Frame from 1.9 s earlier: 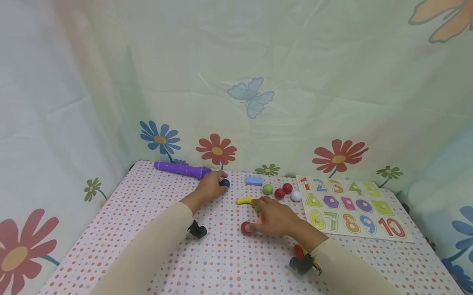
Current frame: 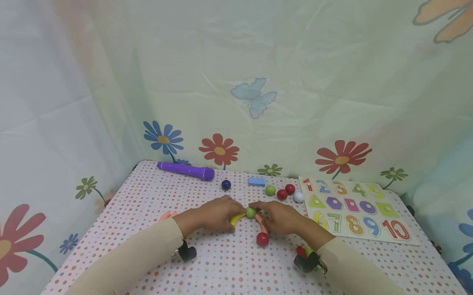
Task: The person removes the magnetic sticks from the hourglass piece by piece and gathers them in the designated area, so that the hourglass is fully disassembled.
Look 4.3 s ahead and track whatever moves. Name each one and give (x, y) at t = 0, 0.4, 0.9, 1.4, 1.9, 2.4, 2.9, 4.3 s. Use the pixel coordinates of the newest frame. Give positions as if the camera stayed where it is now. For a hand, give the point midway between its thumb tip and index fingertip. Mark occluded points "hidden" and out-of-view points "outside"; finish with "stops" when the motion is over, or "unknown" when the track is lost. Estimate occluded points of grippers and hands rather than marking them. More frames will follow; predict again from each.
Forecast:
yellow curved magnetic stick: (237, 217) (235, 220) (235, 222) (220, 220) (203, 219) (193, 223) (189, 226) (189, 224)
left hand: (251, 221) (250, 224) (249, 225) (235, 223) (217, 222) (207, 226) (205, 228) (261, 237)
right hand: (266, 214) (266, 213) (270, 221) (272, 228) (271, 227) (271, 228) (270, 228) (268, 224)

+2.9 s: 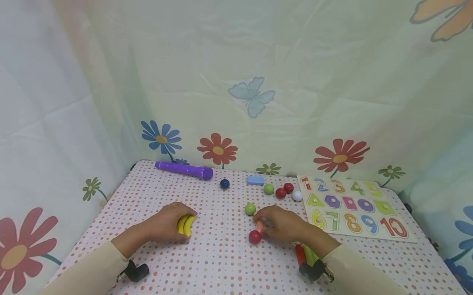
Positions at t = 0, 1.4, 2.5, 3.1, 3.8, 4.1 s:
red magnetic ball: (254, 237) (252, 236) (251, 236) (242, 223) (226, 190) (219, 186)
left hand: (204, 227) (260, 236) (262, 239) (254, 225) (237, 191) (230, 186)

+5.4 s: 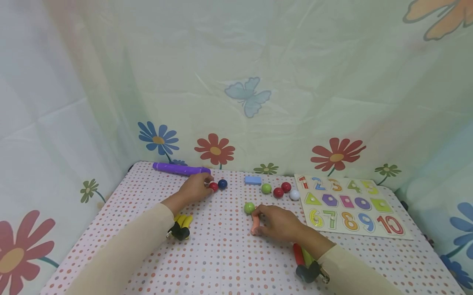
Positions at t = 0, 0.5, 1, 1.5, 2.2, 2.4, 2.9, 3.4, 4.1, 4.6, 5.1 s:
green magnetic ball: (249, 208) (249, 208) (249, 208) (249, 207) (249, 208) (247, 202) (238, 191) stops
left hand: (223, 185) (229, 188) (254, 203) (260, 206) (260, 208) (258, 203) (249, 190) (248, 191) (262, 216) (269, 228) (265, 227)
right hand: (263, 224) (263, 224) (263, 223) (264, 223) (263, 224) (263, 225) (263, 225) (263, 225) (268, 221) (276, 228) (276, 228)

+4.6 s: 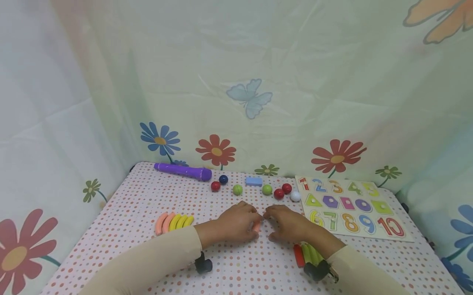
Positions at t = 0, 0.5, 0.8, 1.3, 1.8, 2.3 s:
pink curved magnetic stick: (256, 226) (253, 226) (248, 226) (245, 225) (235, 225) (217, 225)
left hand: (270, 229) (265, 228) (260, 227) (261, 226) (252, 227) (232, 228)

